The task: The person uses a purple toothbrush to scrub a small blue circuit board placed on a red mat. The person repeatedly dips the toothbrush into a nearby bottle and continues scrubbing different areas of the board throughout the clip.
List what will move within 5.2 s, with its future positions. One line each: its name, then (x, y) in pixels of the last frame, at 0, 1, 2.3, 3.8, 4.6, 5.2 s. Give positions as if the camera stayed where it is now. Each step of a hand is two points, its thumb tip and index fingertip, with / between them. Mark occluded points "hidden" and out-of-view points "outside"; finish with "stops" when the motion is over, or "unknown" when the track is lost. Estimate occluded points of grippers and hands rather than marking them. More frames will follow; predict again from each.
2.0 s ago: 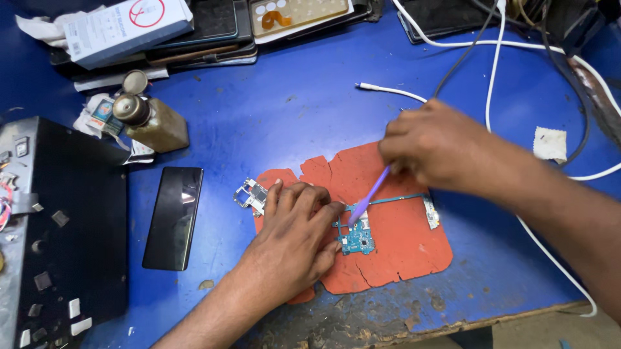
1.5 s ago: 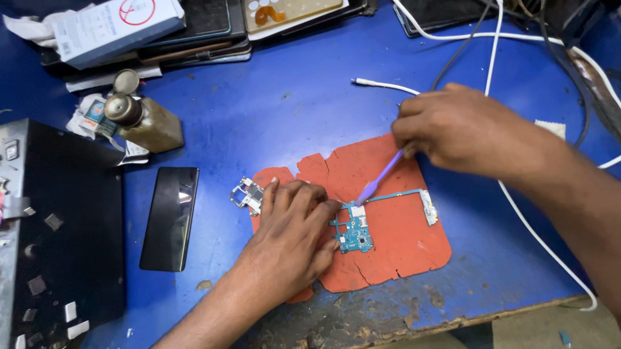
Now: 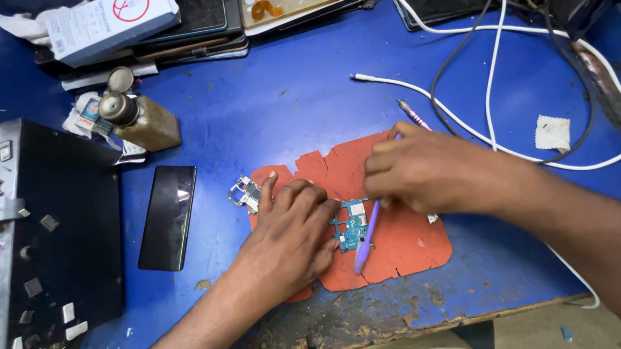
purple toothbrush: (376, 206) (373, 193) (296, 86) (158, 89) (163, 73) (387, 185)
small blue circuit board: (355, 225) (354, 224) (356, 237) stops
left hand: (330, 247)/(333, 202) (350, 259)/(337, 205) (338, 268)/(345, 213) (344, 265)/(350, 210) (343, 267)/(350, 210) (338, 266)/(344, 209)
right hand: (402, 197)/(388, 198) (394, 173)/(389, 174) (351, 104)/(339, 85) (168, 95)/(168, 82) (227, 79)/(179, 64) (411, 174)/(392, 175)

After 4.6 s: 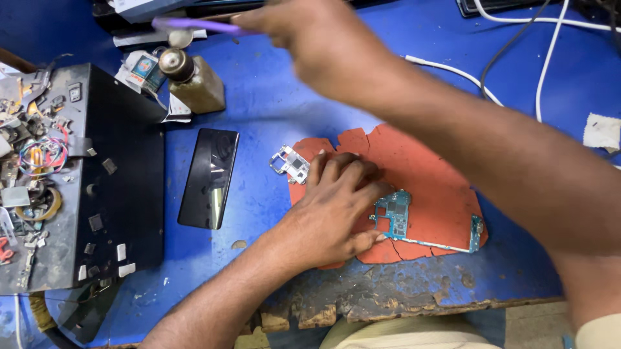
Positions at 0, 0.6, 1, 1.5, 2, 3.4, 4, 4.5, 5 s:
purple toothbrush: (228, 28) (426, 167) (417, 182) (411, 189) (421, 165) (418, 157) (426, 155) (421, 171) (411, 172)
left hand: (375, 241)/(390, 186) (371, 240)/(383, 185) (378, 242)/(386, 187) (373, 242)/(381, 188) stops
right hand: (288, 41)/(245, 20) (452, 158)/(433, 157) (452, 166)/(429, 165) (428, 181)/(425, 171) (423, 164)/(421, 158) (432, 157)/(435, 154) (437, 159)/(438, 155) (440, 172)/(440, 164) (435, 158)/(434, 154)

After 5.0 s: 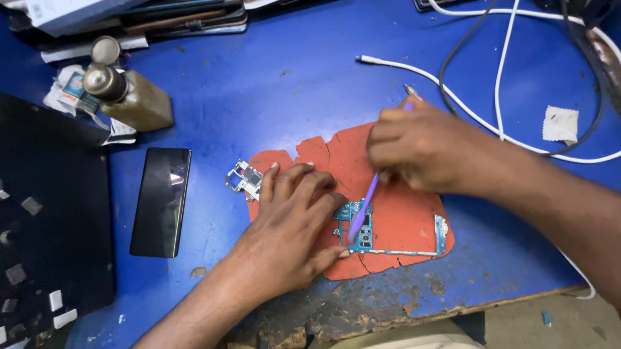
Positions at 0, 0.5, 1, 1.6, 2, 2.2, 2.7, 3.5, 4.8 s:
purple toothbrush: (376, 179) (376, 159) (376, 158) (373, 163) (368, 173) (371, 164) (378, 155) (383, 171) (385, 153)
right hand: (398, 163)/(397, 160) (388, 154)/(389, 151) (388, 159)/(390, 157) (387, 158)/(389, 156) (387, 163)/(387, 161) (392, 156)/(387, 154) (387, 157)/(387, 153) (398, 164)/(398, 164) (399, 153)/(401, 150)

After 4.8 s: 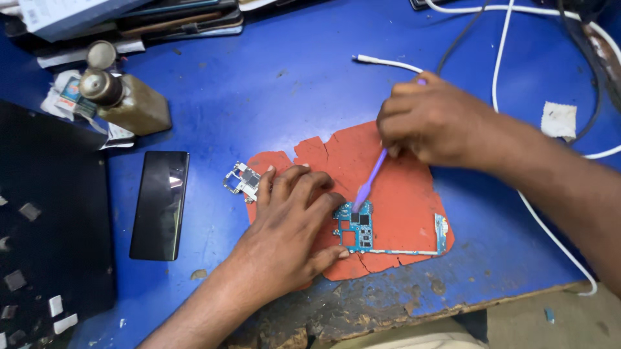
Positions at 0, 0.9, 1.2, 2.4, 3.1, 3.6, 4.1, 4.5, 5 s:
purple toothbrush: (383, 154) (379, 159) (385, 155) (386, 173) (390, 161) (376, 190) (383, 162) (372, 189) (387, 154)
right hand: (398, 154)/(399, 152) (393, 159)/(382, 158) (399, 162)/(394, 163) (403, 181)/(394, 178) (401, 168)/(397, 167) (404, 176)/(396, 176) (400, 163)/(396, 163) (408, 171)/(397, 168) (403, 159)/(397, 160)

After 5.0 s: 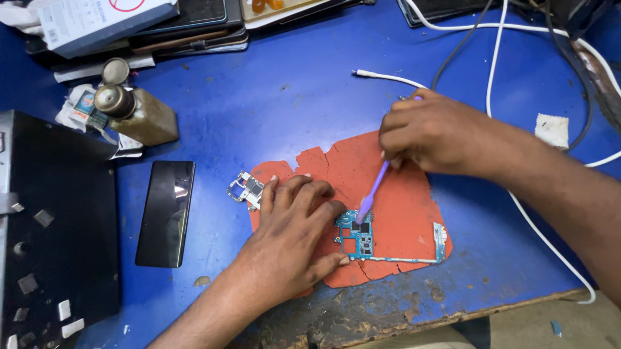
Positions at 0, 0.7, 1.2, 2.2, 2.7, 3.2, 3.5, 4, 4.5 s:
purple toothbrush: (386, 165) (372, 189) (391, 162) (394, 165) (375, 205) (394, 159) (390, 168) (375, 202) (392, 166)
right hand: (401, 169)/(396, 170) (397, 171)/(393, 174) (398, 172)/(395, 170) (404, 170)/(398, 173) (405, 188)/(397, 186) (407, 164)/(399, 168) (404, 173)/(401, 175) (411, 182)/(400, 178) (404, 176)/(393, 178)

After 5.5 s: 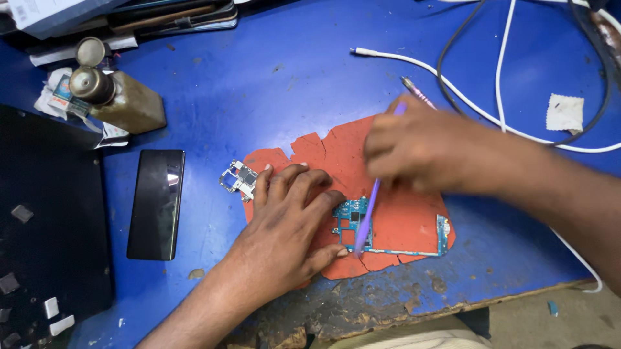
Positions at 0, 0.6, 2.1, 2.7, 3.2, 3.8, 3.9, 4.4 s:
purple toothbrush: (376, 185) (383, 165) (381, 152) (389, 152) (374, 196) (375, 196) (388, 159) (370, 182)
right hand: (405, 175)/(386, 173) (401, 162)/(393, 162) (400, 153)/(395, 155) (405, 160)/(396, 160) (403, 183)/(389, 183) (403, 185)/(389, 183) (412, 172)/(387, 170) (402, 166)/(395, 167)

